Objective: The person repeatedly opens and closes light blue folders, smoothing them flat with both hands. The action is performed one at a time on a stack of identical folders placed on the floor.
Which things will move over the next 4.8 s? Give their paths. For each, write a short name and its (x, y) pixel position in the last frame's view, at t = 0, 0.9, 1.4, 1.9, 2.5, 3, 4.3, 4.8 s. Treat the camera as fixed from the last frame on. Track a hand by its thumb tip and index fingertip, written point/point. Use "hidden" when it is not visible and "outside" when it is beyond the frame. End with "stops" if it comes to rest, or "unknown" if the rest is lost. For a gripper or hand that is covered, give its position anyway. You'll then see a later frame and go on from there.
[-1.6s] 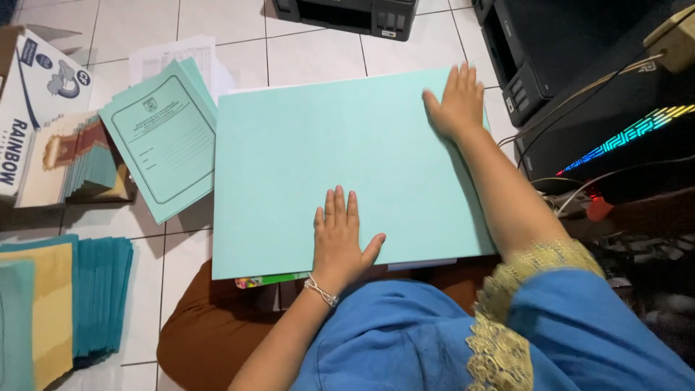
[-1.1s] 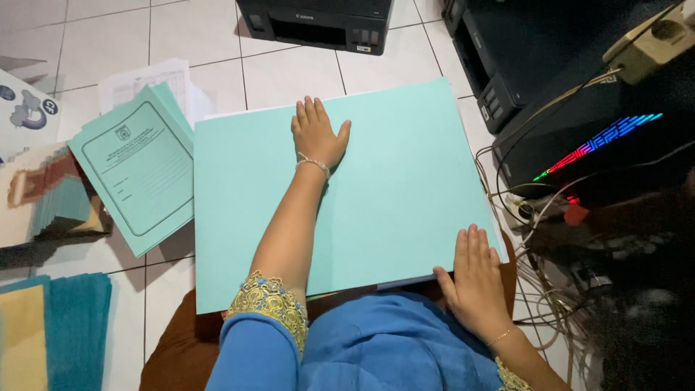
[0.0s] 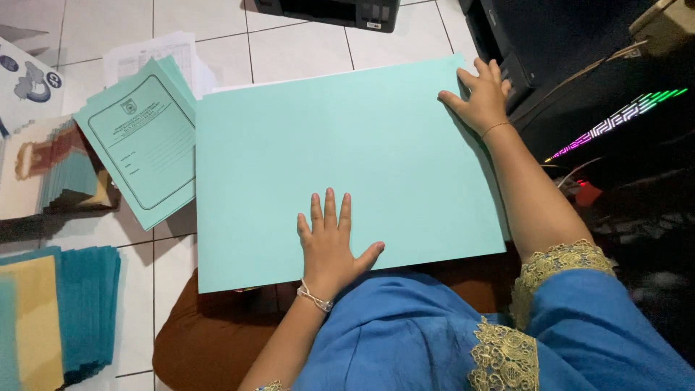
light blue printed folder: (345, 176) (341, 175) (342, 181) (344, 176) (347, 179) (340, 173) (320, 166) (290, 163)
left hand: (382, 244)/(346, 195) (389, 249)/(351, 200) (394, 256)/(355, 205) (390, 241)/(350, 199) (380, 169)/(351, 139) (392, 247)/(365, 202) (209, 246)/(204, 255) (147, 249)/(117, 239)
right hand: (440, 94)/(456, 75) (416, 137)/(437, 113) (419, 141)/(441, 114) (432, 215)/(459, 181) (436, 227)/(460, 193) (409, 71)/(438, 54) (399, 202)/(429, 166) (382, 192)/(410, 155)

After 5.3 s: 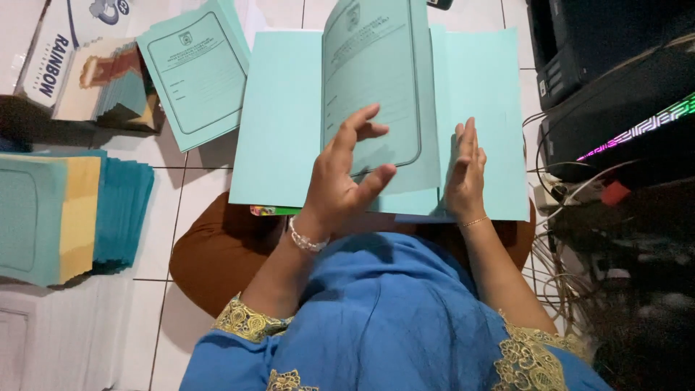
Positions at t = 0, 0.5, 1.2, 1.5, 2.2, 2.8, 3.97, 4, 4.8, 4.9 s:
light blue printed folder: (380, 109) (392, 124) (396, 147) (399, 151) (400, 141) (405, 143) (391, 132) stops
left hand: (393, 174)/(372, 110) (398, 172)/(372, 133) (404, 193)/(374, 153) (403, 115)/(369, 84) (391, 217)/(378, 176) (393, 77)/(364, 51) (396, 192)/(384, 156) (400, 195)/(392, 158) (375, 185)/(350, 151) (379, 176)/(349, 146)
right hand: (467, 162)/(470, 119) (482, 156)/(480, 129) (413, 106)/(437, 82) (426, 218)/(438, 183) (412, 76)/(435, 54) (430, 232)/(442, 197) (409, 191)/(418, 161) (400, 194)/(403, 163) (405, 64)/(423, 41) (403, 104)/(425, 79)

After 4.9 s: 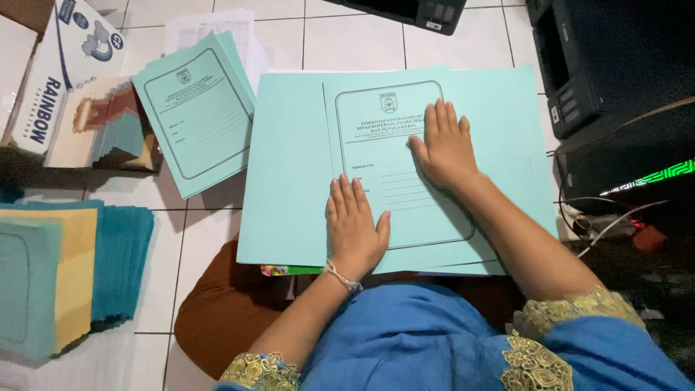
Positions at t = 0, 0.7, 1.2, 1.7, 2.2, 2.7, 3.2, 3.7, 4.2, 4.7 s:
light blue printed folder: (400, 168) (401, 164) (396, 159) (401, 164) (406, 163) (404, 155) (397, 154) (340, 143) (186, 103) (200, 113)
left hand: (388, 214)/(355, 182) (391, 220)/(370, 184) (398, 236)/(373, 198) (400, 234)/(370, 195) (380, 105)/(351, 83) (413, 243)/(405, 203) (341, 247)/(324, 234) (294, 236)/(287, 233) (161, 180)/(161, 179) (188, 191)/(182, 191)
right hand: (409, 138)/(429, 110) (433, 236)/(455, 198) (424, 215)/(453, 179) (402, 109)/(426, 82) (438, 248)/(460, 204) (406, 253)/(417, 208) (472, 222)/(488, 189) (421, 196)/(427, 148) (248, 118)/(234, 98) (260, 158)/(246, 148)

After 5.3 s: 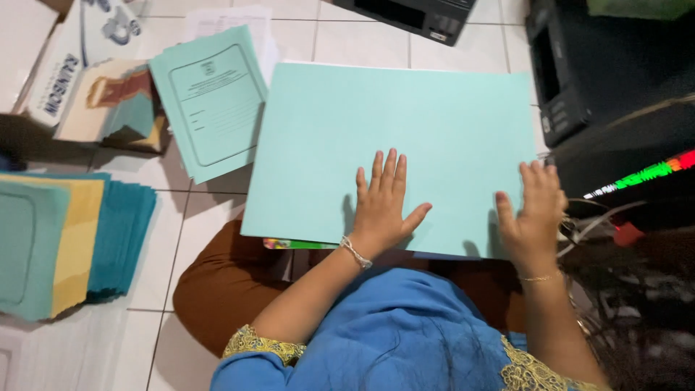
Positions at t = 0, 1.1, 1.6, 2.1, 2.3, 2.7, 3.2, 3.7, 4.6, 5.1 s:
light blue printed folder: (393, 157) (413, 160) (414, 161) (405, 148) (402, 149) (413, 143) (418, 141) (415, 138) (405, 143) (396, 145)
left hand: (429, 206)/(403, 158) (439, 220)/(405, 172) (432, 133)/(407, 102) (429, 251)/(410, 192) (429, 253)/(409, 190) (424, 247)/(407, 190) (421, 250)/(404, 189) (420, 248)/(402, 188) (413, 238)/(400, 191) (411, 238)/(399, 190)
right hand: (501, 195)/(522, 165) (477, 215)/(513, 189) (482, 249)/(514, 222) (475, 94)/(510, 77) (476, 88)/(506, 72) (541, 206)/(551, 188) (523, 215)/(538, 199) (516, 212)/(521, 200) (469, 200)/(503, 172) (481, 94)/(511, 76)

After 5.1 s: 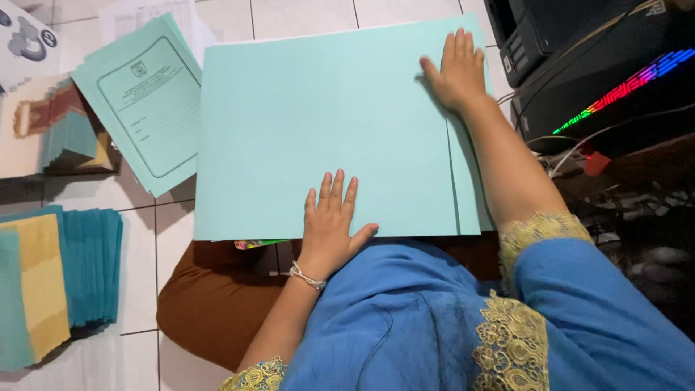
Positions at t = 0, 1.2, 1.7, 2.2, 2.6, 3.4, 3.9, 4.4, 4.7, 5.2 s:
light blue printed folder: (339, 136) (338, 137) (280, 135) (353, 121) (354, 130) (361, 146) (363, 138) (361, 141) (356, 140) (364, 143)
left hand: (376, 225)/(355, 179) (319, 177)/(271, 151) (165, 197)/(114, 187) (339, 162)/(302, 137) (358, 161)/(312, 131) (357, 127)/(310, 105) (362, 158)/(335, 123) (369, 235)/(347, 194) (350, 211)/(319, 182) (357, 212)/(326, 179)
right hand: (423, 60)/(452, 33) (413, 203)/(442, 161) (390, 159)/(399, 131) (456, 124)/(429, 104) (405, 187)/(421, 140) (394, 179)/(398, 140) (384, 173)/(400, 137) (371, 121)/(383, 91) (411, 204)/(425, 170) (389, 172)/(412, 134)

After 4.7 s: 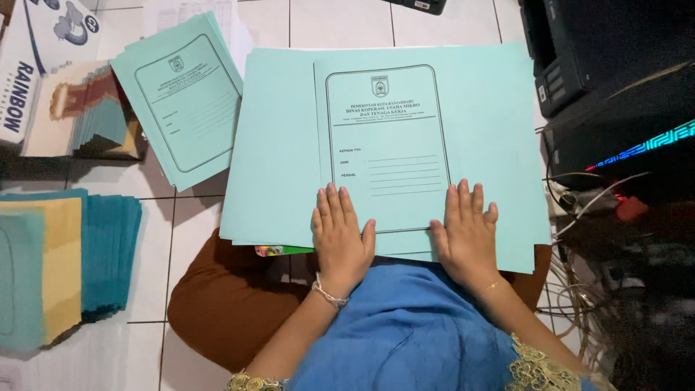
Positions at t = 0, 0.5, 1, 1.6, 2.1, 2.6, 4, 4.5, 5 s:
light blue printed folder: (386, 152) (392, 156) (395, 159) (397, 161) (399, 158) (392, 156) (394, 163) (383, 147) (381, 143)
left hand: (372, 223)/(343, 190) (379, 224)/(352, 188) (382, 225)/(352, 188) (382, 149)/(363, 120) (388, 223)/(377, 185) (396, 217)/(389, 182) (363, 85)/(345, 65) (348, 199)/(330, 169) (331, 205)/(314, 180)
right hand: (433, 222)/(451, 189) (415, 187)/(441, 151) (405, 134)/(432, 105) (423, 191)/(434, 160) (413, 93)/(421, 66) (399, 221)/(399, 187) (425, 236)/(432, 202) (413, 212)/(414, 181) (447, 192)/(445, 170)

